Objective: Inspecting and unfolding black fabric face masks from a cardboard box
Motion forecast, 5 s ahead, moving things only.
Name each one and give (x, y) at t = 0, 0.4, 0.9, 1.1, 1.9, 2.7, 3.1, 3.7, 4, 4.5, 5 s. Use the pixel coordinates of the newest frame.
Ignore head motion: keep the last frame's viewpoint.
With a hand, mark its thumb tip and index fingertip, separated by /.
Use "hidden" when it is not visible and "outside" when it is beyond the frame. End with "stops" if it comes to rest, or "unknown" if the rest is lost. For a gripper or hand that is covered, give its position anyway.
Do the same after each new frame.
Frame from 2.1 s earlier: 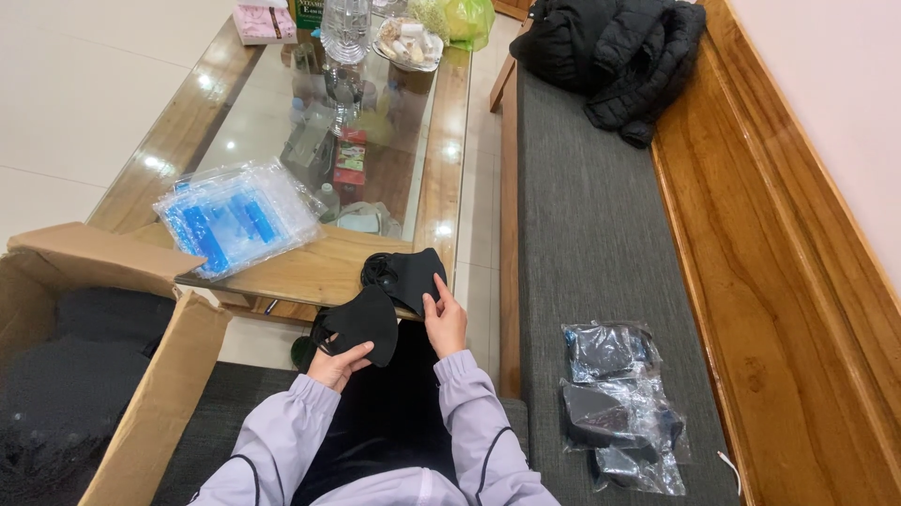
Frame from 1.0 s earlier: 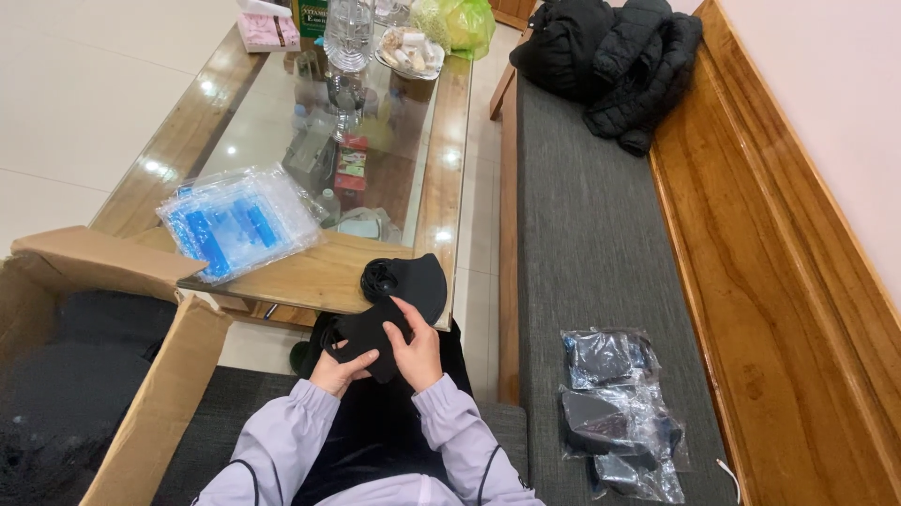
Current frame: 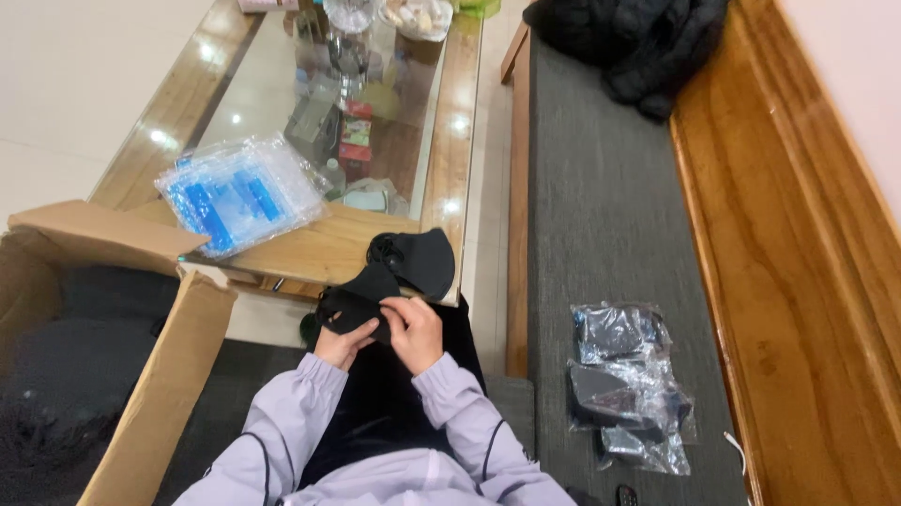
black face mask: (374, 285) (417, 254) (421, 257) (421, 259) (419, 258) (423, 259) (423, 259) (423, 259) (423, 259) hidden hidden
black face mask: hidden hidden hidden hidden hidden hidden hidden (376, 282) (372, 287) (419, 256) (420, 257)
right hand: (383, 307)/(380, 302) (432, 273)/(441, 266) (438, 272)/(453, 255) (437, 273)/(451, 254) (436, 270)/(444, 257) (395, 297)/(400, 270) (396, 290)/(401, 291) (384, 312)/(385, 298) (392, 299)/(385, 292) (437, 271)/(447, 260) (438, 272)/(454, 254)

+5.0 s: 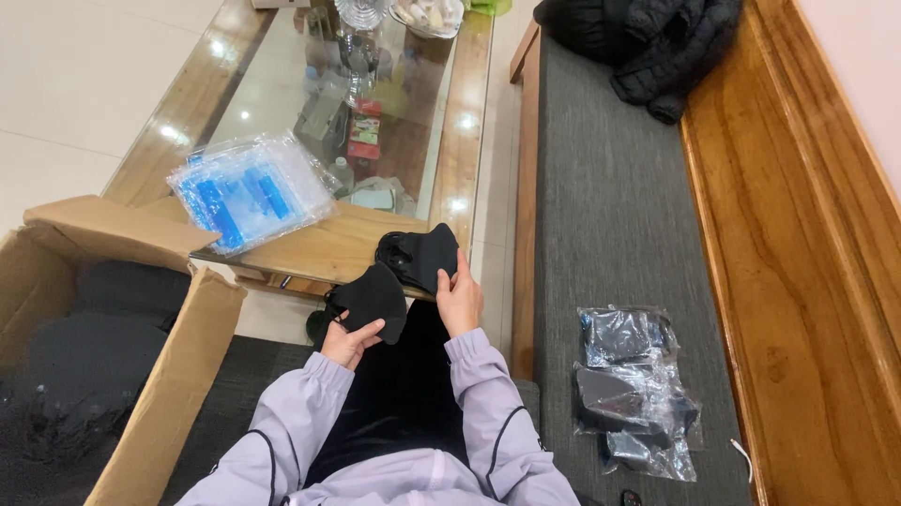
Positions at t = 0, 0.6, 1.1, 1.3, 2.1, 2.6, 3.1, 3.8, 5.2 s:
black face mask: hidden hidden hidden hidden hidden hidden (375, 288) (430, 255) (430, 253)
left hand: (387, 322)/(375, 305) (391, 322)/(380, 303) (394, 325)/(383, 309) (397, 325)/(386, 309) (395, 321)/(387, 309) (395, 320)/(386, 309) (387, 310)/(378, 301) (381, 321)/(360, 319) (389, 322)/(375, 318)
right hand: (444, 271)/(461, 253) (442, 272)/(451, 252) (417, 281)/(428, 262) (399, 303)/(403, 280) (402, 303)/(406, 279) (403, 300)/(403, 282) (392, 311)/(391, 298) (446, 276)/(452, 271) (406, 274)/(406, 250)

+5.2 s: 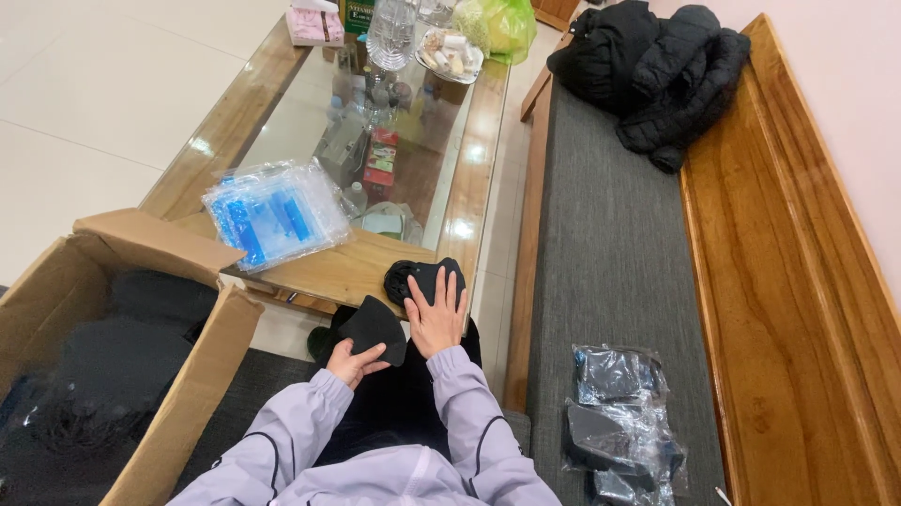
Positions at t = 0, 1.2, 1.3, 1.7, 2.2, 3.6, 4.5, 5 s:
small bunch of black face masks: (372, 330) (366, 320) (373, 305) (426, 283) hidden hidden hidden hidden
left hand: (386, 344)/(372, 339) (381, 341)/(368, 337) (379, 341)/(365, 335) (380, 346)/(367, 335) (378, 343)/(368, 335) (409, 307)/(421, 258) (410, 305)/(418, 268) (412, 303)/(422, 270)
right hand: (406, 299)/(408, 276) (390, 316)/(385, 311) (399, 305)/(399, 295) (447, 292)/(453, 287) (434, 299)/(463, 284) (416, 302)/(427, 284) (423, 306)/(436, 278) (428, 307)/(443, 274)

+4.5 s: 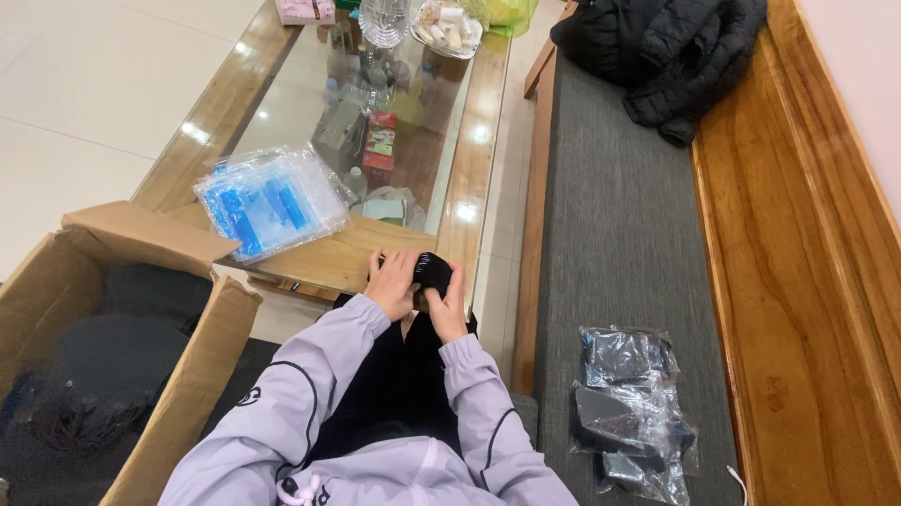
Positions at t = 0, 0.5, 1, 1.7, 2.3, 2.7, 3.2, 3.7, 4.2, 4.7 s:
stack of black face masks: (424, 273) (426, 274) (426, 273) (430, 275) (406, 292) (402, 290) (427, 288) (424, 291) (463, 280) (432, 281)
clear plastic bag with blue print: (273, 200) (273, 200) (273, 200) (273, 200) (273, 200) (273, 200) (273, 200) (272, 198) (376, 259) (371, 256)
left hand: (415, 290)/(421, 252) (416, 288)/(425, 253) (415, 287)/(423, 254) (415, 290)/(419, 242) (412, 284)/(404, 270) (401, 264)/(409, 265) (312, 261)/(297, 206) (297, 228)/(293, 214) (407, 299)/(395, 269) (402, 278)/(397, 278)
right hand: (428, 291)/(440, 262) (432, 291)/(447, 257) (431, 288)/(443, 256) (438, 287)/(448, 271) (414, 299)/(419, 286) (407, 298)/(419, 277) (438, 295)/(446, 291) (432, 296)/(442, 293) (464, 287)/(480, 284) (428, 286)/(444, 278)

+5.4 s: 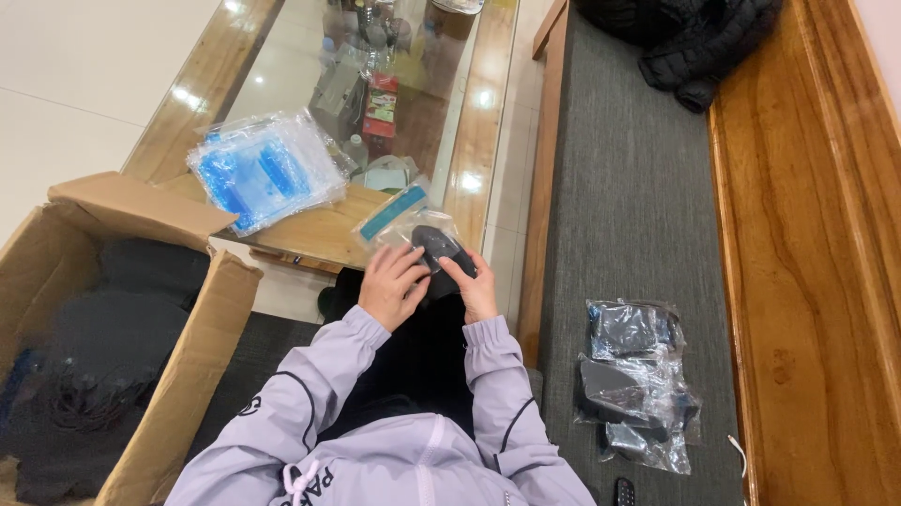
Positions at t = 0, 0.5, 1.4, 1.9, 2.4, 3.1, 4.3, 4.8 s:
stack of black face masks: (439, 256) (428, 265) (392, 268) (427, 254) (433, 251) (571, 357) (595, 430) (595, 430)
clear plastic bag with blue print: (410, 235) (405, 250) (393, 271) (428, 253) (433, 250) (572, 361) (605, 428) (605, 428)
left hand: (428, 279)/(427, 271) (406, 269)/(398, 248) (385, 261)/(384, 247) (401, 272)/(385, 213) (420, 262)/(418, 229) (376, 293)/(378, 282) (394, 303)/(393, 292) (192, 341)/(175, 288)
right hand: (438, 258)/(453, 250) (439, 276)/(447, 252) (466, 255)/(481, 239) (437, 276)/(473, 222) (435, 268)/(456, 231) (575, 367)/(597, 371) (577, 352)/(610, 349) (428, 321)/(422, 311)

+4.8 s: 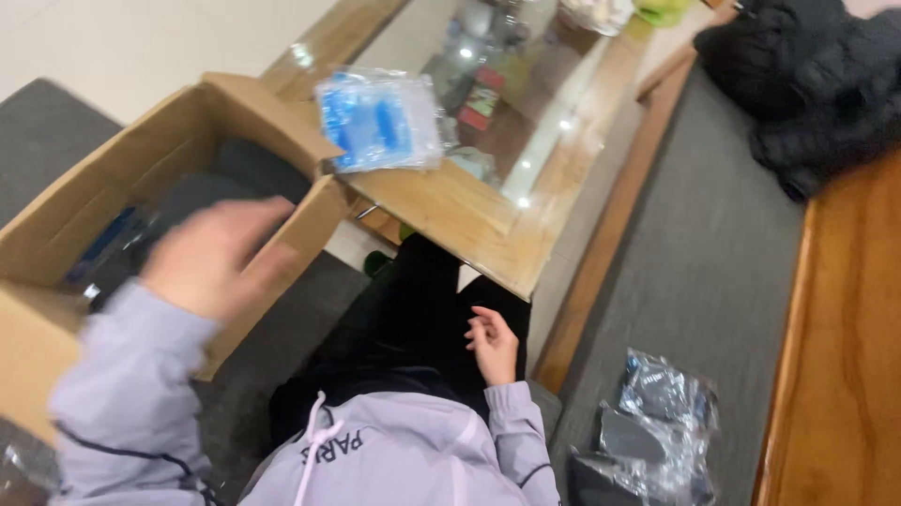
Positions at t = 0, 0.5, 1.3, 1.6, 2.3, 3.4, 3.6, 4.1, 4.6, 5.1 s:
stack of black face masks: (204, 204) (218, 227) (236, 204) (255, 194) (498, 260) (493, 256) (497, 249) (450, 263) (450, 265) (445, 260)
left hand: (286, 256)/(285, 205) (213, 199)/(169, 168) (243, 213)/(204, 157) (259, 194)/(205, 125) (491, 260)/(511, 228) (470, 263)/(504, 237) (476, 265)/(490, 222) (462, 281)/(454, 262) stops
right hand: (475, 321)/(473, 310) (477, 324)/(474, 314) (475, 326)/(472, 315) (474, 325)/(468, 317) (493, 273)/(519, 251) (493, 272)/(504, 253) (500, 265)/(513, 255) (464, 279)/(485, 261) (476, 288)/(501, 263) (477, 283)/(478, 275)

